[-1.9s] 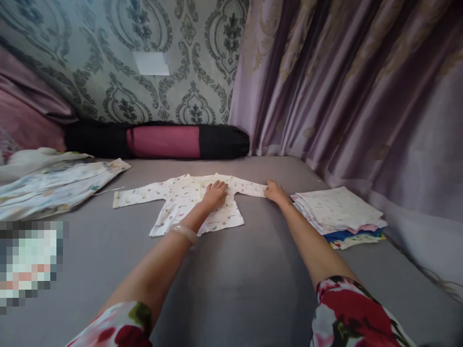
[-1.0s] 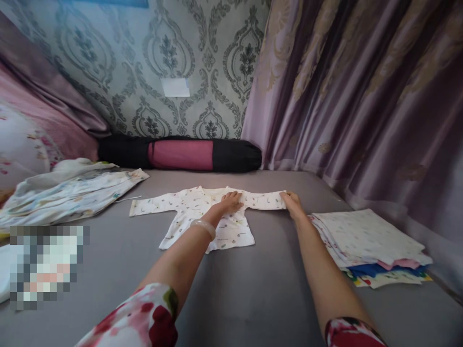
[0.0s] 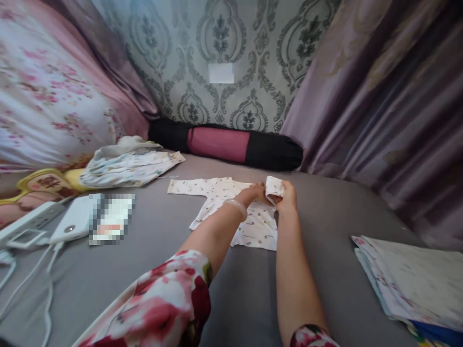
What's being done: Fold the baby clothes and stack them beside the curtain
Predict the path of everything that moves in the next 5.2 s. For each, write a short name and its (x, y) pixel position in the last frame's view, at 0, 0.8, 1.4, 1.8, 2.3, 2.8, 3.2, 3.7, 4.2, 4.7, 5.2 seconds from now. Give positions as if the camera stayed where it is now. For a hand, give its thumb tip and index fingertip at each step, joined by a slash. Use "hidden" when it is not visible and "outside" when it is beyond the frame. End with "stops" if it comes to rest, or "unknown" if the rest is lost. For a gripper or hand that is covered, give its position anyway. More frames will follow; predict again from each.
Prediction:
right hand: (280, 182)/(278, 182) (255, 184)/(255, 185) (242, 191)/(237, 187) (242, 194)/(248, 188) (252, 193)/(261, 189) (264, 194)/(273, 190) (245, 190)/(250, 186) (244, 188)/(253, 184) (221, 192)/(228, 185) (221, 186)/(227, 179) (218, 186)/(223, 179)

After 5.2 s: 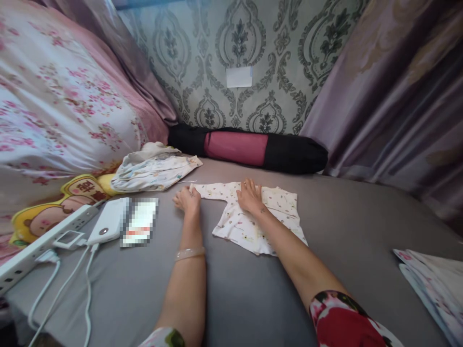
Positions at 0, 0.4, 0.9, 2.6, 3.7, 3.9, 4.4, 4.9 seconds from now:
left hand: (194, 189)/(190, 188) (194, 190)/(188, 194) (194, 193)/(188, 195) (244, 182)/(243, 183) (238, 200)/(243, 190) (236, 200)/(243, 191) (251, 197)/(255, 189) (251, 197)/(247, 190)
right hand: (238, 191)/(241, 183) (229, 194)/(231, 187) (228, 192)/(230, 185) (267, 190)/(259, 194) (270, 197)/(266, 197) (272, 198)/(269, 199) (274, 196)/(274, 191) (256, 199)/(256, 192)

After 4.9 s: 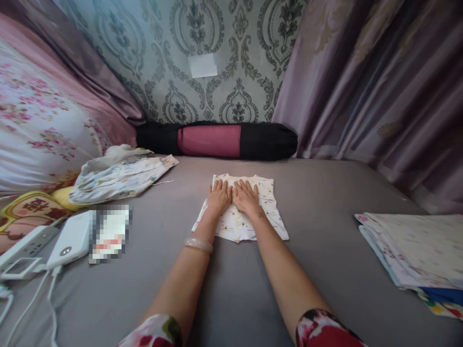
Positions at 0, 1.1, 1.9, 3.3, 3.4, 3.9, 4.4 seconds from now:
white patterned baby shirt: (241, 206) (237, 206) (240, 207) (240, 207) (239, 206) (241, 194) (242, 185)
left hand: (230, 188)/(226, 182) (218, 183)/(214, 182) (206, 200)/(205, 199) (205, 214)/(207, 213) (206, 209)/(208, 209) (210, 187)/(212, 189) (212, 177)/(215, 178)
right hand: (234, 189)/(235, 182) (251, 183)/(254, 179) (277, 202)/(278, 198) (273, 217)/(271, 217) (273, 211)/(269, 211) (274, 191)/(270, 186) (274, 181)/(270, 177)

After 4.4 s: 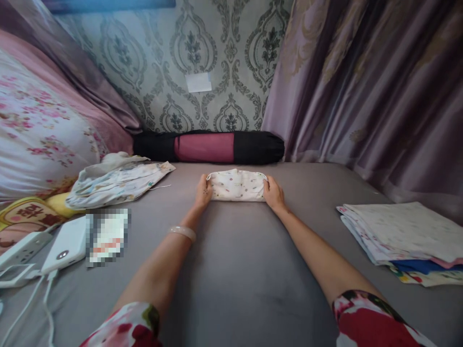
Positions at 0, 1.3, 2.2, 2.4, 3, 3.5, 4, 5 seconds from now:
left hand: (209, 180)/(212, 180) (225, 184)/(225, 183) (222, 188)/(218, 183) (220, 188)/(217, 183) (231, 189)/(229, 183) (234, 187)/(234, 181) (234, 188)/(233, 182) (222, 186)/(217, 182)
right hand: (265, 181)/(262, 178) (250, 181)/(248, 183) (243, 186)/(244, 181) (248, 185)/(250, 180) (234, 190)/(232, 182) (238, 187)/(237, 180) (239, 188)/(238, 180) (249, 184)/(250, 179)

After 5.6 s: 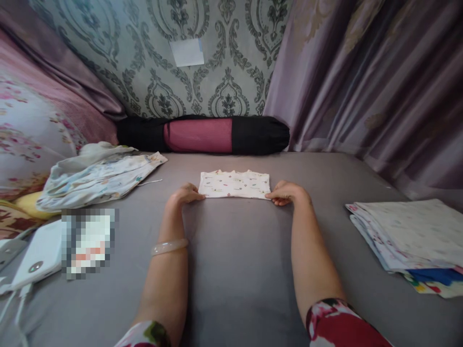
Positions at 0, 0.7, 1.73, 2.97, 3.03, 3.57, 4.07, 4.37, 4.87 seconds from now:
white patterned baby shirt: (234, 185) (233, 185) (234, 185) (237, 185) (237, 184) (235, 185) (234, 181) (238, 181) (242, 223)
left hand: (206, 198)/(199, 199) (206, 179)/(207, 177) (224, 182)/(222, 177) unknown
right hand: (260, 197)/(270, 200) (256, 174)/(256, 175) (239, 183)/(239, 176) (257, 180)/(253, 175) (256, 180)/(254, 174) (257, 180)/(260, 173) (265, 174)/(262, 167) (276, 180)/(268, 173) (287, 232)/(272, 229)

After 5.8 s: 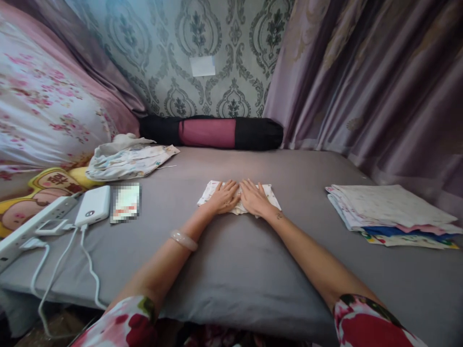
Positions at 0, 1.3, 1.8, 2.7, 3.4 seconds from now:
left hand: (240, 195)/(240, 185) (236, 195)/(234, 186) (236, 194)/(230, 185) (224, 190)/(219, 183) (214, 181)/(217, 181)
right hand: (243, 192)/(240, 183) (240, 195)/(240, 184) (243, 195)/(245, 185) (259, 192)/(265, 184) (245, 193)/(247, 185)

